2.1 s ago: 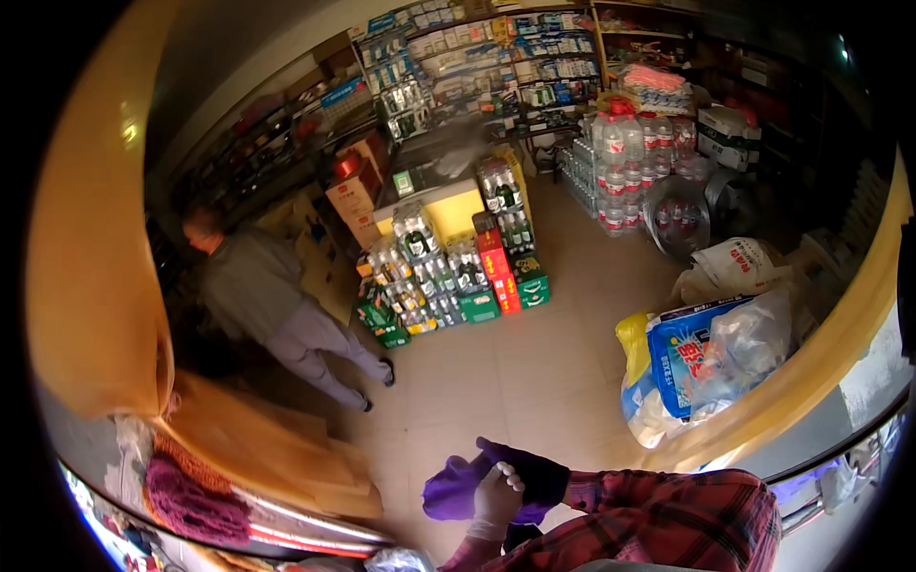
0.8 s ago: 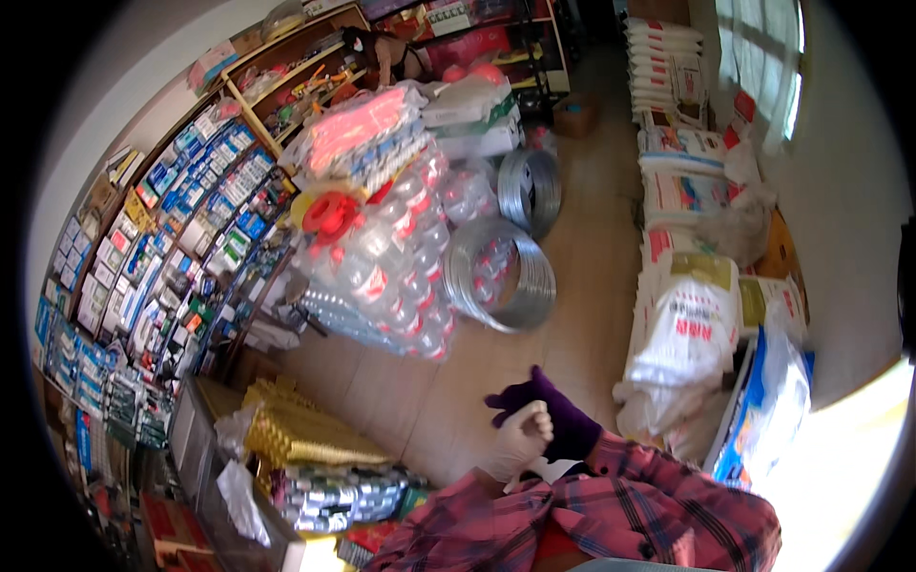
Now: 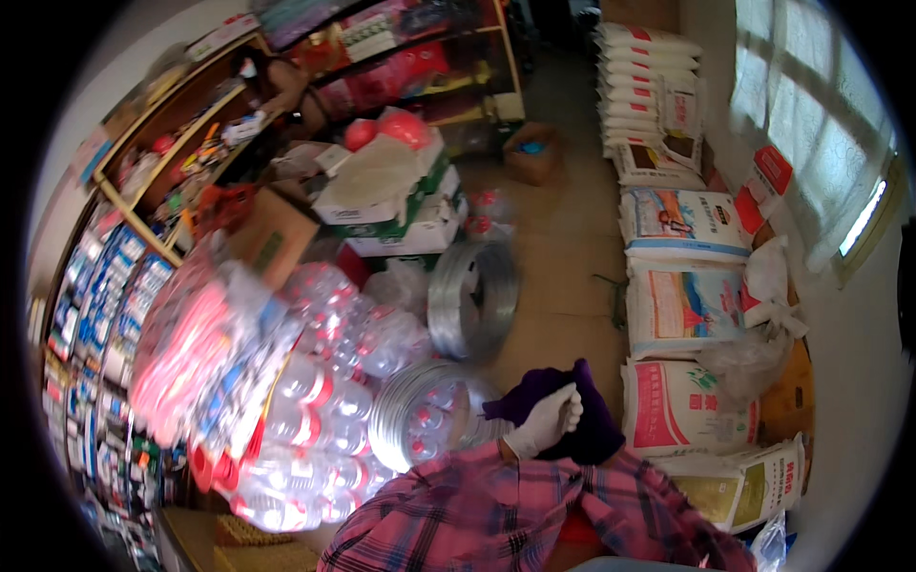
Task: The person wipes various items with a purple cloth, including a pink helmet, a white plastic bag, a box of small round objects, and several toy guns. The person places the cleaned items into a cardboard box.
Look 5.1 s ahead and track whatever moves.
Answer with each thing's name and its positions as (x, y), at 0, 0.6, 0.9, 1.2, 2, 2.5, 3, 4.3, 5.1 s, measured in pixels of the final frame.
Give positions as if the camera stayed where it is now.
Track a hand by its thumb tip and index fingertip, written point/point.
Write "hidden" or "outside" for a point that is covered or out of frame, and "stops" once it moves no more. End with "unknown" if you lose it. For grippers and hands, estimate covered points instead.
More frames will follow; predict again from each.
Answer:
purple cloth: (561, 410) (594, 153) (548, 109) (518, 94) (425, 95) (384, 109) (338, 117) (352, 147) (328, 116)
pink helmet in plastic wrap, marked 13: (361, 134) (361, 134) (361, 134) (361, 134) (361, 134) (361, 134) (361, 134) (365, 128) (334, 86)
left hand: (570, 385)/(573, 401) (525, 157)/(524, 170) (494, 140)/(496, 145) (476, 120)/(483, 122) (415, 116)/(413, 125) (382, 124)/(382, 126) (376, 121)/(372, 118) (392, 137)/(388, 153) (350, 98)/(341, 108)
right hand: (585, 370)/(567, 385) (583, 141)/(578, 149) (542, 102)/(533, 110) (513, 87)/(510, 93) (415, 94)/(414, 95) (372, 114)/(375, 111) (326, 120)/(329, 119) (346, 148)/(349, 152) (323, 115)/(321, 119)

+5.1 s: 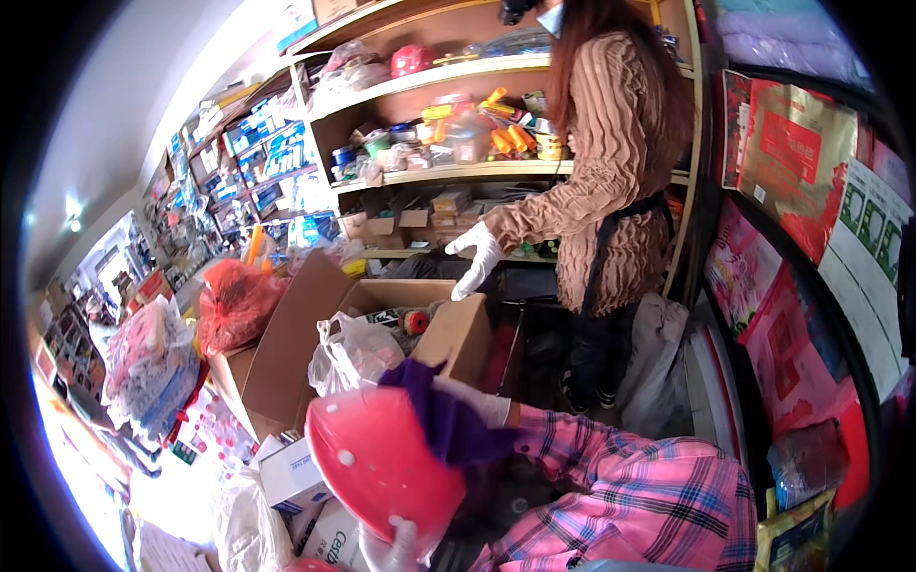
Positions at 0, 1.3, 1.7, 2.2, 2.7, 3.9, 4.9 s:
purple cloth: (447, 418) (629, 349) (630, 339) (615, 341) (603, 344) (534, 385) (367, 561)
pink helmet in plastic wrap, marked 13: (384, 460) (414, 61) stops
pink helmet in plastic wrap: (308, 565) (308, 565) (308, 565) (308, 565) (308, 565) (308, 565) outside
left hand: (403, 517)/(379, 484) (461, 181)/(478, 180) (484, 272)/(483, 257) (470, 345)/(469, 331) (472, 377)/(471, 364) (436, 461)/(423, 449) outside
right hand: (427, 404)/(418, 404) (607, 336)/(613, 327) (620, 308)/(624, 307) (623, 299)/(614, 293) (611, 303)/(597, 295) (514, 381)/(507, 355) (327, 563)/(320, 546)

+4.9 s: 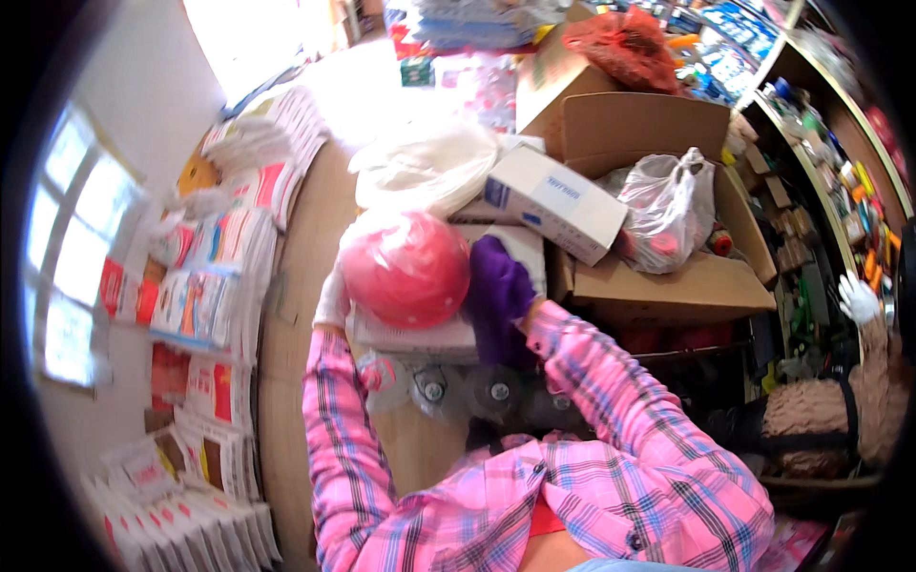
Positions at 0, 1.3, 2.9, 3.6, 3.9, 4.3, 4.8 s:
purple cloth: (498, 297) (820, 310) (547, 314) (604, 326) (586, 330) (513, 299) (546, 194)
pink helmet in plastic wrap: (405, 269) (886, 253) hidden hidden hidden hidden hidden
knotted white plastic bag with round contents: (424, 169) (424, 169) (458, 247) (485, 312) (469, 315) (466, 326) (479, 321)
left hand: (340, 252)/(359, 249) (514, 309)/(503, 289) (520, 321)/(526, 288) (454, 378)/(454, 367) (462, 377)/(462, 364) (454, 390)/(447, 376) (444, 386)/(437, 370)
right hand: (474, 258)/(488, 244) (852, 307)/(857, 269) (505, 312)/(514, 273) (581, 299)/(591, 278) (513, 335)/(519, 296) (512, 285)/(516, 242) (536, 152)/(538, 139)

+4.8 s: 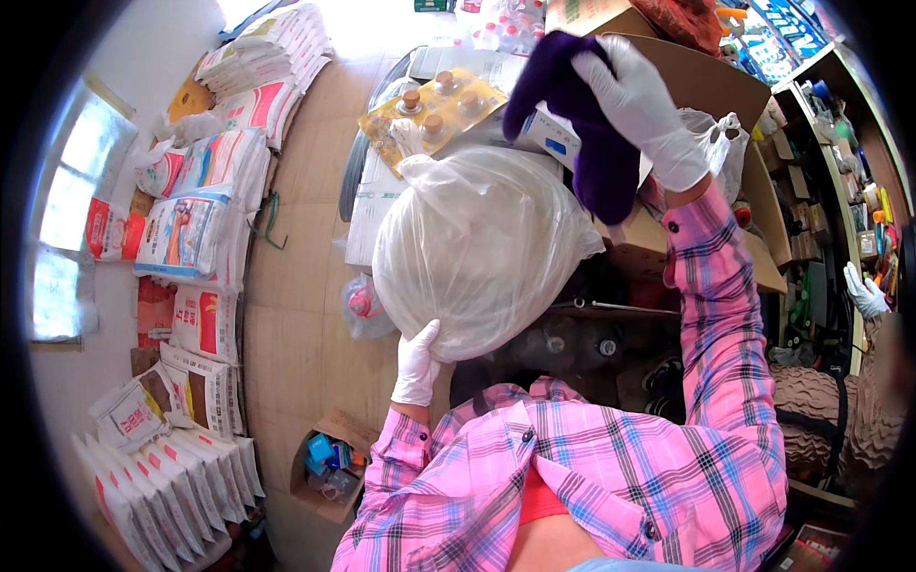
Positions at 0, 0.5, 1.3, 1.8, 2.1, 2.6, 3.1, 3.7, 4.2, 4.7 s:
purple cloth: (580, 114) (502, 209) (461, 171) (406, 213) (488, 282) (414, 292) (560, 286) (501, 190) (639, 221) (692, 211)
knotted white plastic bag with round contents: (477, 250) (466, 259) (468, 262) (485, 246) (481, 236) (485, 239) (488, 248) (482, 272) (487, 241) (486, 240)
left hand: (436, 322)/(428, 303) (439, 320)/(432, 302) (449, 318)/(440, 299) (445, 311)/(435, 290) (429, 309)/(433, 298) (387, 311)/(415, 284) (430, 291)/(442, 279) (433, 313)/(430, 297) (446, 331)/(428, 269) (474, 332)/(490, 314)
right hand: (575, 64)/(576, 53) (565, 247)/(562, 221) (459, 206)/(459, 189) (410, 260)/(387, 244) (499, 327)/(476, 319) (423, 332)/(394, 321) (584, 293)/(566, 286) (511, 168)/(495, 159) (656, 200)/(627, 179) (708, 190)/(700, 169)

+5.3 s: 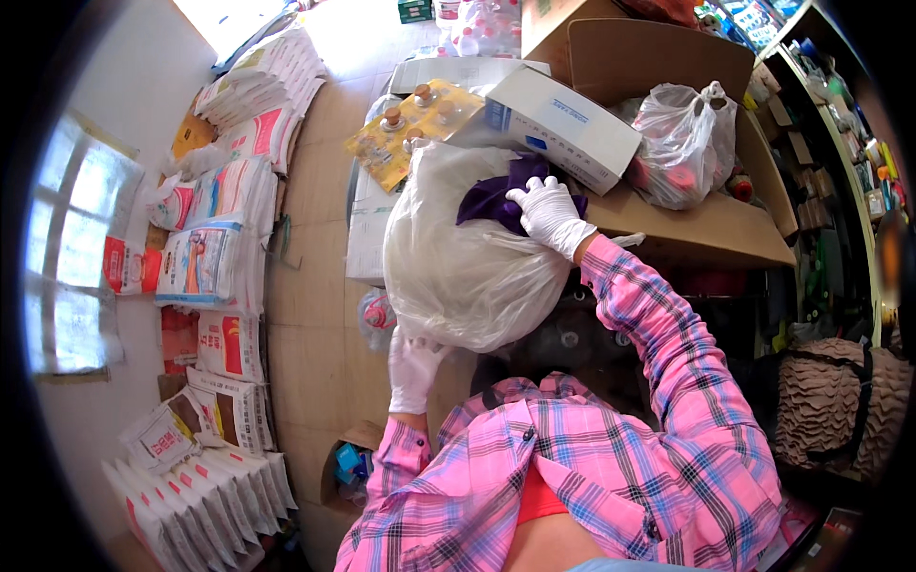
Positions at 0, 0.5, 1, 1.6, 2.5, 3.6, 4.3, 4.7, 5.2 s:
purple cloth: (504, 197) (441, 171) (542, 189) (492, 256) (545, 263) (555, 233) (557, 246) (546, 325) (530, 316)
knotted white plastic bag with round contents: (472, 255) (478, 265) (482, 252) (485, 253) (482, 250) (485, 248) (491, 248) (493, 247) (499, 249)
left hand: (409, 333)/(420, 310) (451, 321)/(451, 308) (448, 312)/(451, 302) (444, 308)/(450, 299) (394, 304)/(429, 271) (432, 297)/(448, 285) (449, 298)/(465, 289) (452, 299)/(467, 289) (451, 301)/(473, 296)
right hand: (528, 218)/(515, 199) (450, 184)/(425, 177) (524, 160)/(510, 146) (509, 255)/(472, 250) (551, 277)/(541, 269) (575, 271)/(558, 253) (560, 268)/(569, 245) (539, 333)/(544, 313) (558, 325)/(547, 312)

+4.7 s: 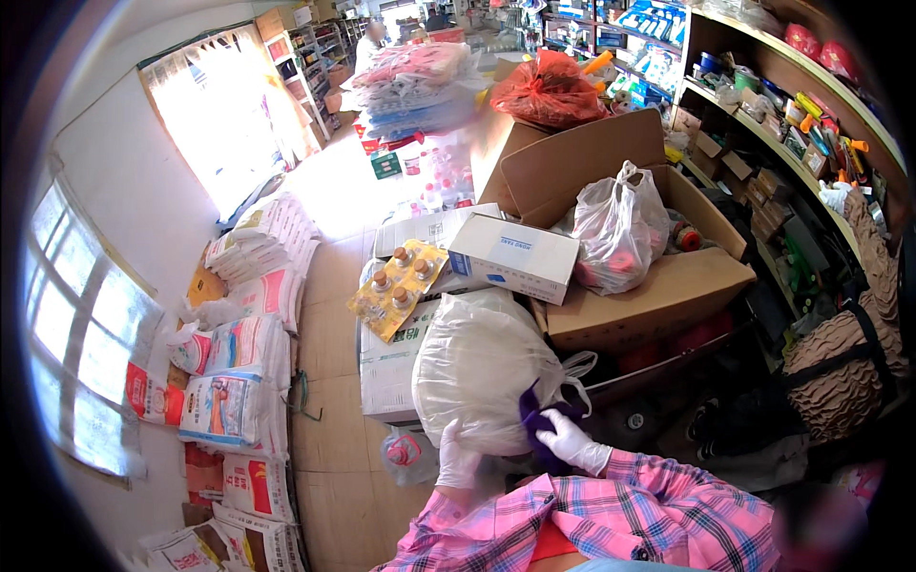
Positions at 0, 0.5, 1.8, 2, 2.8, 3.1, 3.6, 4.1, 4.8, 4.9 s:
purple cloth: (544, 426) (523, 420) (725, 289) (736, 289) (617, 357) (637, 353) (693, 306) (688, 312) (740, 389) (742, 398)
knotted white plastic bag with round contents: (482, 372) (487, 372) (647, 314) (656, 347) (688, 313) (620, 397) (632, 368) (660, 368) (763, 266) (765, 258)
left hand: (456, 421)/(468, 411) (456, 423)/(474, 416) (574, 335)/(533, 251) (634, 349)/(640, 267) (657, 362)/(673, 329) (642, 364)/(642, 334) (631, 352)/(624, 327) (670, 338)/(675, 321) (757, 213)/(760, 186) (768, 203)/(771, 175)
right hand: (538, 434)/(540, 416) (549, 421)/(537, 413) (705, 343)/(694, 286) (715, 345)/(705, 291) (641, 376)/(636, 334) (668, 358)/(658, 312) (701, 283)/(703, 249) (684, 350)/(681, 292) (745, 370)/(748, 355) (751, 377)/(753, 363)

